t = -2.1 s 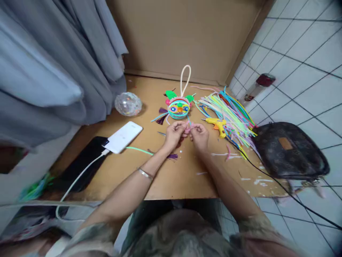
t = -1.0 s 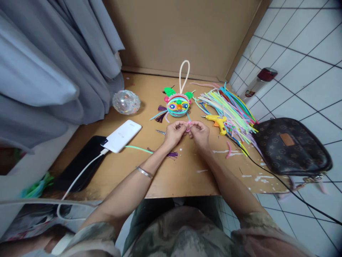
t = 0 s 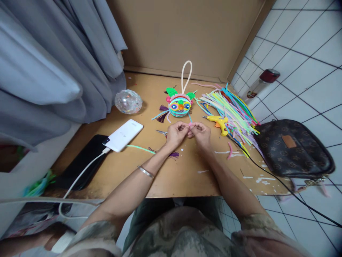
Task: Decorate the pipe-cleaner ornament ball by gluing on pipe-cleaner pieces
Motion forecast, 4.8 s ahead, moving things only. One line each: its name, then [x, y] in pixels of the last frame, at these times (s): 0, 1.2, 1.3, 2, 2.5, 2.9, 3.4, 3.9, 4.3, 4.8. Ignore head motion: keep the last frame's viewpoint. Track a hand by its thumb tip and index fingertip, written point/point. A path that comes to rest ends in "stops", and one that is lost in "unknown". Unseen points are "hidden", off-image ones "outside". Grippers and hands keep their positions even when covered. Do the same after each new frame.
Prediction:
small pink pipe-cleaner loop: [190, 126] [191, 129] [191, 129] [192, 128] [187, 126] [187, 126] [188, 124] [185, 124] stops
left hand: [193, 126]/[188, 129] [190, 129]/[190, 132] [190, 129]/[190, 131] [193, 125]/[188, 128] [187, 120]/[185, 125] [187, 119]/[184, 124] [189, 120]/[186, 124] stops

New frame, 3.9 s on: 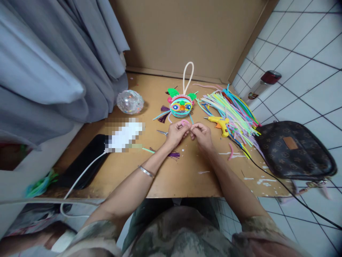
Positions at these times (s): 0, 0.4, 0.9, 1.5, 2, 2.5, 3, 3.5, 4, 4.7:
left hand: [194, 123]/[188, 129] [193, 123]/[188, 129] [191, 122]/[185, 128] [192, 126]/[186, 130] [188, 119]/[183, 123] [188, 123]/[187, 125] [186, 126]/[188, 125] [185, 127]/[189, 128] [188, 123]/[186, 117] [189, 121]/[187, 121]

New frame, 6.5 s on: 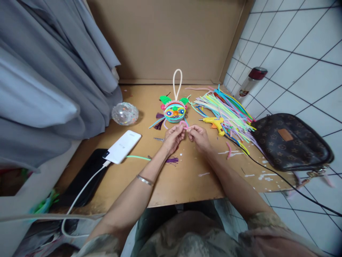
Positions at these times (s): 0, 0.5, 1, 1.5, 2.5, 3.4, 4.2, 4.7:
left hand: [185, 127]/[185, 128] [188, 129]/[184, 133] [185, 126]/[180, 133] [187, 128]/[183, 135] [180, 122]/[179, 129] [186, 127]/[182, 130] [183, 125]/[182, 130] [182, 125]/[183, 129]

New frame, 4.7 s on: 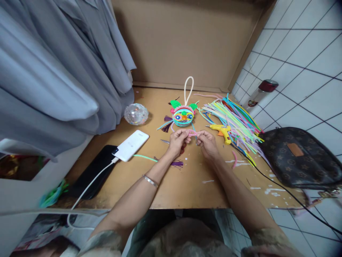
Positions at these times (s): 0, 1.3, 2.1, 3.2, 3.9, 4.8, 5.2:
small pink pipe-cleaner loop: [192, 133] [190, 135] [190, 141] stops
left hand: [190, 130]/[191, 133] [182, 124]/[180, 132] [174, 113]/[169, 112] [181, 117]/[171, 106] [182, 118]/[172, 107] stops
right hand: [196, 136]/[197, 137] [195, 135]/[197, 137] [196, 139]/[198, 139] [183, 115]/[189, 109] [184, 115]/[189, 110] [190, 116]/[195, 110] [217, 132]/[227, 132]

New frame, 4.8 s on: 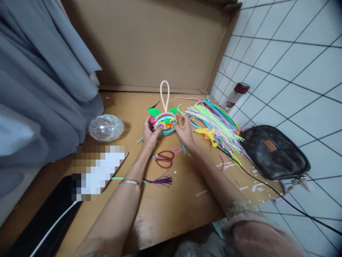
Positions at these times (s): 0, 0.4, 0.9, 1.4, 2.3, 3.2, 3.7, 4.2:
yellow hot glue gun: [207, 134] [207, 133] [212, 124] [196, 114] [185, 113] [183, 113] stops
right hand: [174, 122]/[178, 115] [204, 135]/[212, 134] [209, 128]/[212, 129] [193, 120]/[200, 118] [186, 119]/[191, 114] [185, 120]/[189, 114] stops

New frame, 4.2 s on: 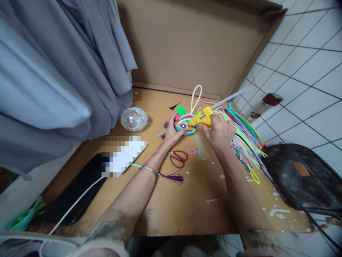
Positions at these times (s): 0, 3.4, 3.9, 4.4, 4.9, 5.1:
yellow hot glue gun: [203, 118] [224, 141] stops
right hand: [206, 125]/[208, 120] [196, 124]/[207, 111] [183, 126]/[200, 108] [185, 126]/[199, 108] [187, 127]/[200, 111] [188, 127]/[200, 112]

